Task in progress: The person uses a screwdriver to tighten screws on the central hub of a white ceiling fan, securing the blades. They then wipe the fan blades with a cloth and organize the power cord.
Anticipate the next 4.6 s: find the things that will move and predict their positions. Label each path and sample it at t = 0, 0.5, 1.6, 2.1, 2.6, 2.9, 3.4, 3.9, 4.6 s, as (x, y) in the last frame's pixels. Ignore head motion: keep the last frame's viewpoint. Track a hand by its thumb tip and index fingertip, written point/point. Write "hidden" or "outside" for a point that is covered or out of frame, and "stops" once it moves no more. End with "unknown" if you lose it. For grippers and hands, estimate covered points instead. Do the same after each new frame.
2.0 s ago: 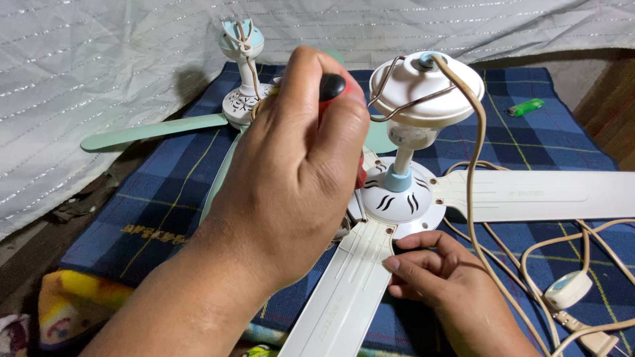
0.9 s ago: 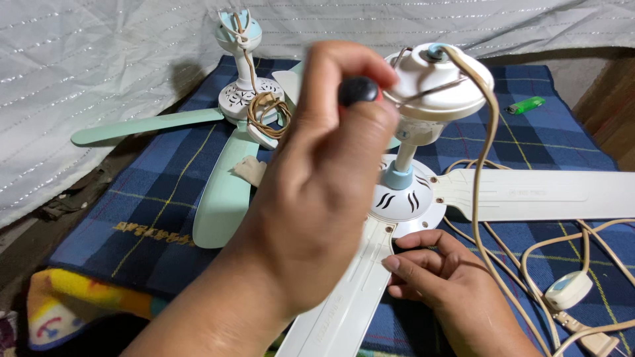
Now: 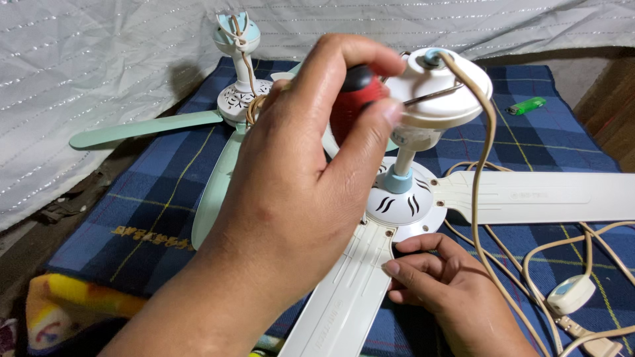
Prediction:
red and black screwdriver: (352, 114) (350, 132) (389, 120) (410, 121) (404, 121) (348, 136) (355, 131) (347, 150) (335, 136)
left hand: (390, 116)/(388, 85) (405, 122)/(406, 104) (402, 139)/(400, 76) (452, 133)/(453, 69) (435, 128)/(418, 83) (408, 121)/(404, 70) (404, 142)/(385, 84) (418, 131)/(383, 133) (381, 85)/(373, 62)

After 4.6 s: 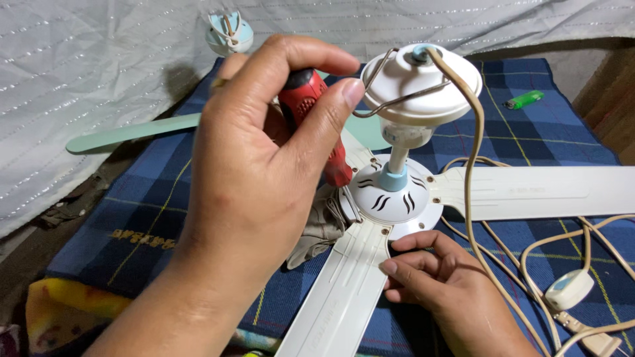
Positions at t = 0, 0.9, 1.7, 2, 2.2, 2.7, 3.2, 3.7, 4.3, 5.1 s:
red and black screwdriver: (319, 134) (324, 127) (324, 110) (319, 115) (323, 116) (307, 121) (321, 129) (318, 125) (308, 125) (291, 139)
left hand: (364, 80)/(356, 57) (327, 98)/(337, 64) (382, 85)/(354, 94) (336, 103)/(333, 91) (334, 122)/(325, 94) (344, 99)/(310, 42) (329, 103)/(322, 24) (362, 109)/(339, 88) (365, 103)/(336, 101) (309, 89)/(276, 99)

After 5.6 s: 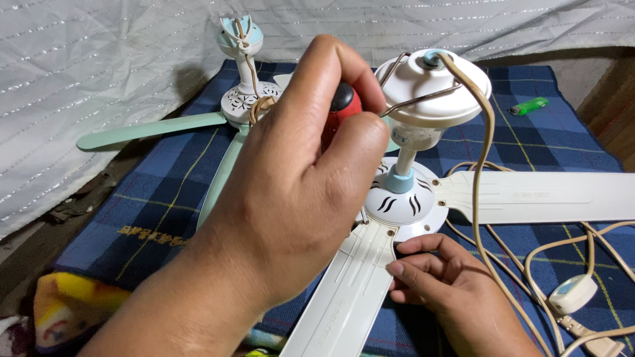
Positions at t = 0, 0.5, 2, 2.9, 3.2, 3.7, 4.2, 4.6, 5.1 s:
red and black screwdriver: (342, 119) (326, 113) (337, 117) (365, 126) (340, 145) (324, 163) (320, 161) (309, 160) (331, 151)
left hand: (371, 119)/(368, 114) (361, 97)/(326, 101) (375, 80)/(334, 100) (386, 140)/(396, 67) (389, 143)/(338, 124) (386, 130)/(332, 160) (350, 173)/(323, 167) (367, 153)/(304, 157) (356, 143)/(358, 108)
right hand: (395, 262)/(399, 247) (400, 260)/(400, 253) (400, 271)/(404, 254) (407, 265)/(409, 250) (406, 268)/(409, 256) (337, 243)/(362, 183) (346, 221)/(340, 181) (349, 217)/(352, 187) (364, 235)/(370, 208)

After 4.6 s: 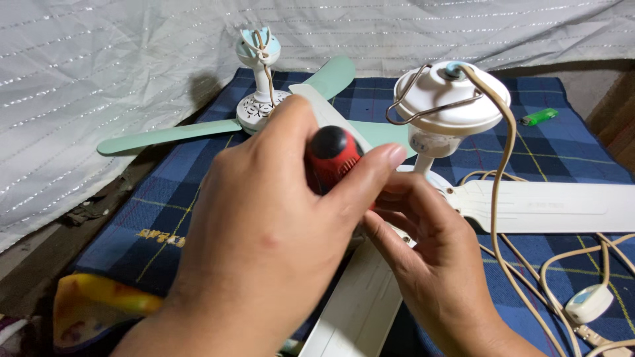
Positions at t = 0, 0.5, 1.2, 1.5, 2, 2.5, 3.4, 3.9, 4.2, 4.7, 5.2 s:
red and black screwdriver: (335, 164) (358, 155) (363, 128) (349, 123) (362, 130) (381, 137) (367, 132) (368, 130) (372, 129) (358, 130) (358, 130)
left hand: (392, 158)/(330, 161) (383, 148)/(384, 115) (402, 124)/(374, 102) (382, 92)/(339, 113) (401, 122)/(374, 130) (407, 147)/(389, 79) (397, 132)/(355, 75) (393, 133)/(360, 79) (411, 151)/(379, 78) (378, 140)/(356, 84) (367, 139)/(342, 90)
right hand: (365, 220)/(368, 191) (378, 238)/(383, 213) (372, 294)/(350, 272) (376, 291)/(352, 270) (373, 285)/(350, 267) (378, 283)/(360, 255) (380, 287)/(358, 258) (381, 286)/(357, 259) (382, 281)/(367, 257) (383, 285)/(361, 259) (383, 288)/(359, 265)

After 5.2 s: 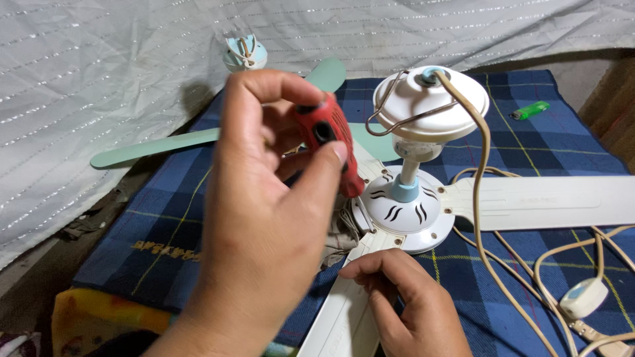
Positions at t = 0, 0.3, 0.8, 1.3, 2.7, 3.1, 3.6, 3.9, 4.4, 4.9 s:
red and black screwdriver: (331, 141) (326, 149) (348, 152) (363, 136) (347, 139) (374, 151) (357, 141) (377, 139) (364, 140) (352, 148)
left hand: (342, 150)/(312, 101) (381, 160)/(308, 111) (361, 170)/(343, 112) (379, 150)/(365, 96) (365, 143)/(313, 94) (378, 155)/(373, 82) (388, 146)/(369, 86) (386, 152)/(364, 66) (384, 149)/(370, 107) (395, 140)/(345, 117)
right hand: (377, 294)/(351, 271) (374, 289)/(351, 268) (381, 193)/(355, 204) (379, 194)/(343, 207) (387, 179)/(356, 181) (382, 180)/(335, 198) (393, 174)/(361, 185) (390, 172)/(354, 182) (401, 177)/(335, 189) (380, 186)/(340, 180)

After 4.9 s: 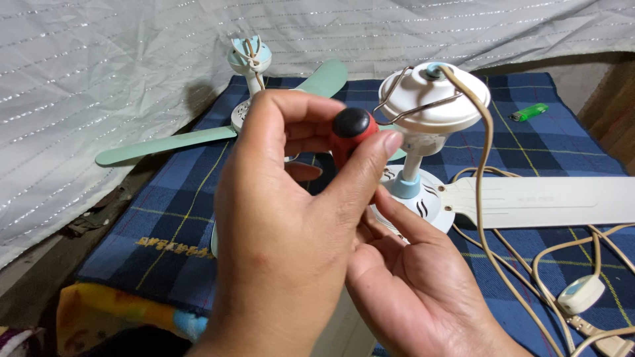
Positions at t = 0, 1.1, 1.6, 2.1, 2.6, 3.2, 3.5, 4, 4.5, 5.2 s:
red and black screwdriver: (355, 144) (396, 135) (360, 129) (404, 132) (373, 125) (373, 127) (374, 127) (390, 143) (356, 147) (373, 146)
left hand: (396, 135)/(348, 115) (393, 140)/(393, 87) (402, 132)/(354, 106) (403, 141)/(409, 84) (396, 140)/(368, 115) (401, 140)/(376, 92) (403, 141)/(373, 109) (398, 163)/(403, 111) (380, 145)/(351, 137) (387, 159)/(391, 129)
right hand: (381, 183)/(342, 177) (398, 183)/(354, 194) (380, 190)/(334, 179) (400, 176)/(339, 188) (391, 194)/(364, 185) (390, 193)/(354, 198) (395, 199)/(362, 195) (403, 187)/(367, 189) (388, 193)/(366, 191) (390, 204)/(362, 208)

